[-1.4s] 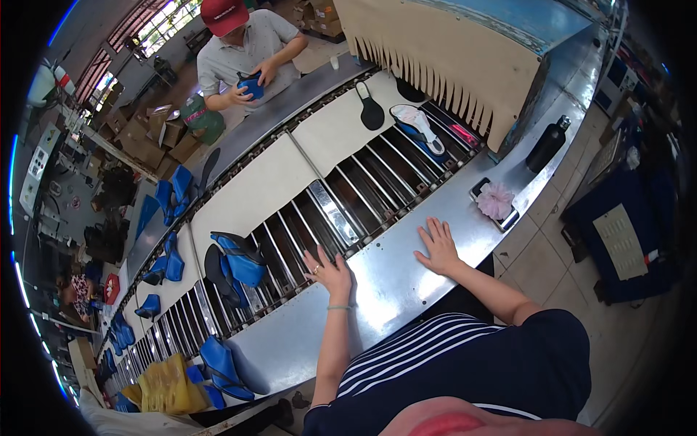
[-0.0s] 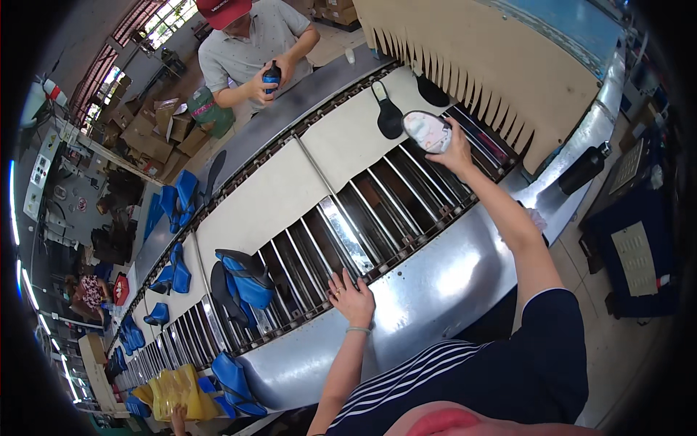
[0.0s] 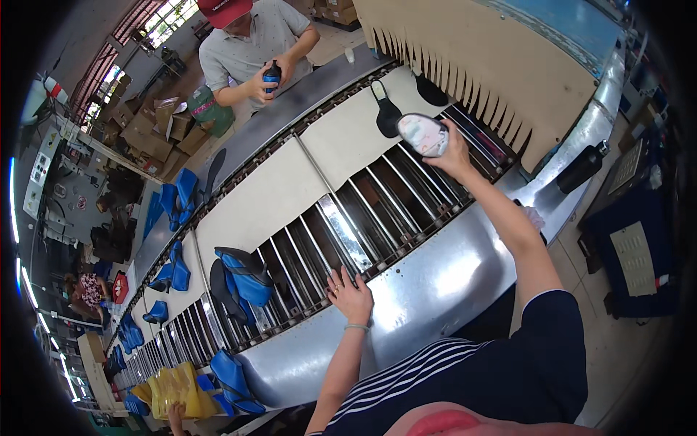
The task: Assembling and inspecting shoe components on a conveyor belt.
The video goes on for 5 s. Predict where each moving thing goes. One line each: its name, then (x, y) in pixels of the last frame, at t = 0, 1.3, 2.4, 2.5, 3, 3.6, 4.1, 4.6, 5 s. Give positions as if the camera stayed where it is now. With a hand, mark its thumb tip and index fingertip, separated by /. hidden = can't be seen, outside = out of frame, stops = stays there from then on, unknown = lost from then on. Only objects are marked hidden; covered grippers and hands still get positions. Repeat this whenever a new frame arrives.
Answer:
blue shoe last with black-strapped sandal upper: (423, 135) (345, 308) (352, 302) (351, 303) (328, 317) (331, 311) (383, 297) (401, 280) (400, 282)
black outsole with kitten heel: (388, 113) (388, 113) (455, 255) (454, 273) (444, 273) (449, 274) (434, 284) (446, 270) (447, 270)
left hand: (359, 276)/(342, 267) (310, 293)/(347, 275) (315, 281)/(338, 260) (314, 287)/(335, 264) (277, 308)/(301, 272) (276, 308)/(292, 278) (389, 263)/(355, 249) (415, 248)/(385, 234) (413, 249)/(381, 235)
right hand: (427, 161)/(443, 121) (380, 157)/(389, 141) (479, 222)/(471, 215) (474, 242)/(467, 233) (459, 275)/(466, 239) (457, 267)/(451, 255) (420, 267)/(411, 275) (442, 253)/(429, 268) (443, 254)/(429, 269)

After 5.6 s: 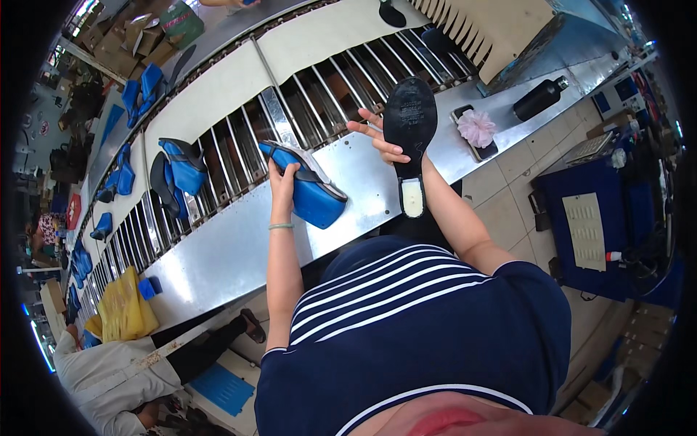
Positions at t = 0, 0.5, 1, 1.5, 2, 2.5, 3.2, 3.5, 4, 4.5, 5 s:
blue shoe last with black-strapped sandal upper: (308, 187) (306, 186) (273, 171) (275, 175) (268, 173) (276, 187) (281, 193) (284, 193) (287, 194) stops
black outsole with kitten heel: (409, 133) (400, 164) (402, 144) (363, 157) (315, 183) (293, 180) (291, 184) (296, 185) (299, 184) stops
left hand: (294, 164)/(278, 154) (290, 147)/(283, 147) (263, 184)/(253, 149) (264, 172)/(252, 153) (263, 164)/(254, 148) (218, 170)/(241, 141) (263, 173)/(252, 145) (269, 174)/(257, 148) (273, 174)/(261, 150) stops
right hand: (404, 110)/(360, 113) (402, 133)/(389, 145) (416, 138)/(406, 139) (377, 154)/(367, 143) (334, 183)/(325, 163) (305, 172)/(298, 166) (308, 174)/(300, 168) (313, 175)/(306, 170) (317, 177)/(310, 171) (320, 181)/(312, 175) (323, 180)/(315, 174)

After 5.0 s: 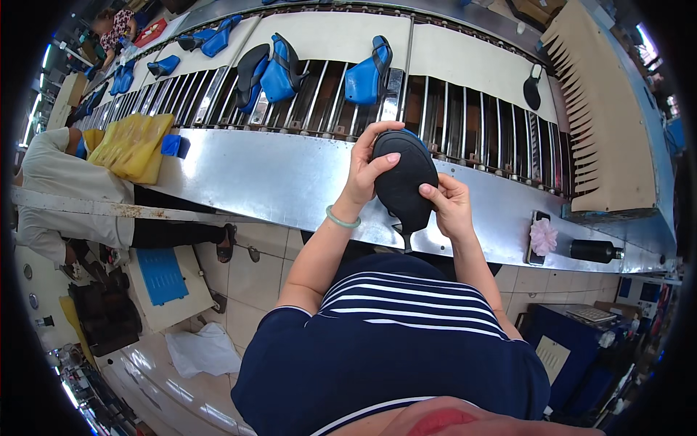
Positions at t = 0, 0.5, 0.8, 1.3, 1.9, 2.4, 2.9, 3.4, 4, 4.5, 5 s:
blue shoe last with black-strapped sandal upper: (394, 182) (396, 182) (397, 181) (400, 182) (397, 178) (384, 168) (382, 166) (383, 168) (383, 169) (388, 171) (416, 173)
black outsole with kitten heel: (405, 182) (408, 182) (410, 183) (411, 183) (401, 180) (386, 174) (386, 173) (385, 174) (385, 176) (390, 176) (418, 177)
left hand: (396, 157)/(402, 126) (399, 157)/(403, 128) (399, 156)/(406, 128) (395, 144)/(406, 128) (380, 136)/(391, 125) (355, 129)/(367, 116) (351, 128)/(363, 116) (352, 129)/(365, 117) (351, 128)/(365, 116) (354, 128)/(368, 116) (399, 134)/(409, 123)
right hand: (423, 189)/(418, 178) (424, 188)/(420, 180) (425, 187)/(421, 179) (426, 186)/(422, 178) (419, 186)/(413, 178) (411, 173)/(404, 187) (412, 173)/(405, 188) (409, 172)/(403, 187) (405, 170)/(402, 190) (412, 169)/(409, 187) (430, 184)/(451, 157)

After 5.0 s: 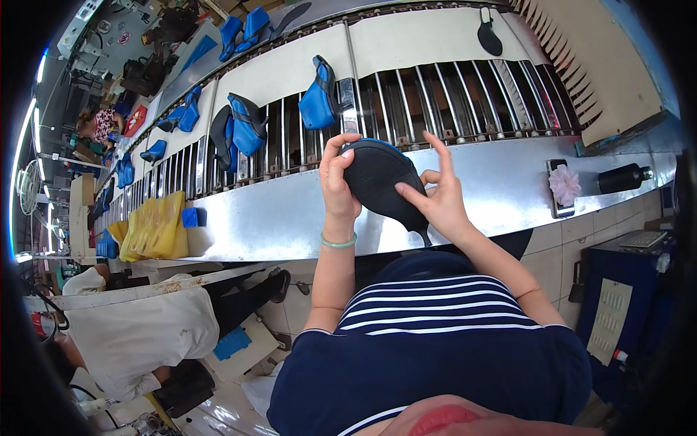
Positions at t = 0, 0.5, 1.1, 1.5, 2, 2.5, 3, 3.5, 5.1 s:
blue shoe last with black-strapped sandal upper: (381, 183) (391, 184) (393, 172) (392, 173) (390, 173) (389, 171) (385, 170) (383, 171) (387, 176)
black outsole with kitten heel: (386, 185) (399, 182) (414, 152) (417, 149) (412, 144) (410, 139) (398, 136) (389, 136) (399, 142)
left hand: (348, 153)/(356, 137) (365, 145)/(373, 130) (358, 118)/(372, 97) (367, 122)/(370, 95) (367, 114)/(370, 92) (364, 109)/(369, 93) (350, 109)/(356, 94) (342, 112)/(349, 98) (376, 133)/(358, 104)
right hand: (402, 188)/(417, 150) (410, 192)/(405, 141) (432, 154)/(419, 122) (434, 149)/(420, 119) (415, 151)/(416, 115) (412, 145)/(411, 113) (386, 139)/(399, 111) (378, 145)/(392, 113) (393, 161)/(399, 119)

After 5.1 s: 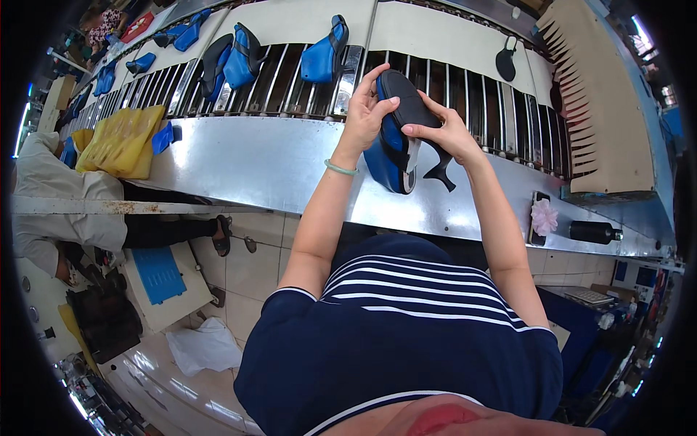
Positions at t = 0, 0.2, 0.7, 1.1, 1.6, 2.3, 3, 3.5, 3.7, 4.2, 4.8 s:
blue shoe last with black-strapped sandal upper: (390, 147) (391, 146) (372, 141) (372, 144) (377, 145) (374, 152) (374, 155) (375, 154) (376, 154) (338, 160) (337, 163)
black outsole with kitten heel: (415, 118) (414, 119) (380, 110) (379, 112) (382, 114) (380, 120) (378, 122) (377, 122) (375, 121) (337, 161) (335, 162)
left hand: (397, 100)/(388, 67) (383, 79)/(385, 66) (330, 71)/(341, 65) (329, 74)/(339, 68) (333, 77)/(341, 71) (366, 118)/(342, 74) (364, 119)/(344, 77) (367, 118)/(343, 80) (363, 121)/(337, 79) (311, 148)/(299, 106) (309, 152)/(298, 110)
right hand: (404, 134)/(418, 97) (405, 132)/(418, 97) (383, 116)/(388, 89) (379, 119)/(387, 92) (380, 124)/(389, 95) (381, 125)/(384, 101) (374, 124)/(381, 101) (373, 124)/(380, 101) (372, 128)/(381, 101) (356, 155)/(360, 170) (351, 157)/(356, 176)

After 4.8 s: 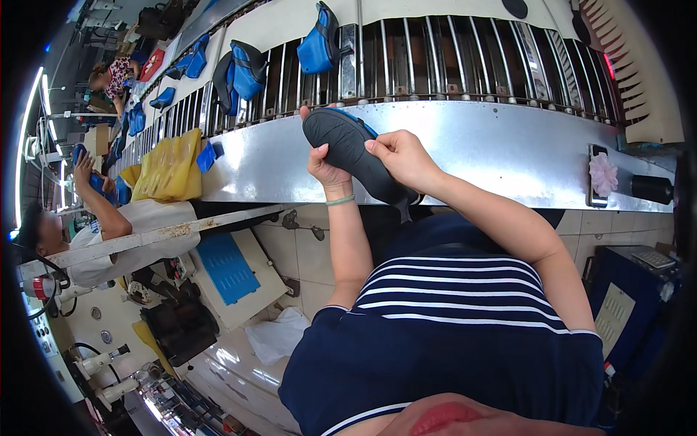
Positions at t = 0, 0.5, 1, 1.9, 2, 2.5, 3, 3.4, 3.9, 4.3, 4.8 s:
blue shoe last with black-strapped sandal upper: (356, 153) (362, 147) (386, 143) (418, 142) (421, 141) (420, 140) (419, 142) (424, 145) (427, 137) (414, 116) (420, 161)
black outsole with kitten heel: (354, 153) (359, 147) (391, 137) (417, 109) (421, 105) (426, 103) (430, 102) (442, 107) (442, 101) (420, 102) (426, 169)
blue last with soled black heeled sandal: (90, 174) (90, 174) (90, 174) (188, 92) (194, 94) (207, 96) (326, 164) (345, 167) stops
left hand: (325, 149)/(306, 108) (332, 144)/(312, 102) (361, 126)/(344, 79) (199, 101)/(169, 101) (213, 106)/(181, 87) (222, 108)/(201, 74) (341, 131)/(330, 103) (397, 77)/(375, 56) (396, 70)/(396, 65) (371, 109)/(352, 82) (434, 214)/(404, 166)
right hand: (367, 144)/(379, 162) (379, 127)/(384, 138) (406, 97)/(411, 122) (436, 78)/(437, 103) (438, 78)/(440, 102) (454, 87)/(450, 108) (469, 97)/(451, 112) (472, 100)/(452, 113) (501, 95)/(468, 115) (510, 88)/(467, 89) (437, 131)/(432, 117)

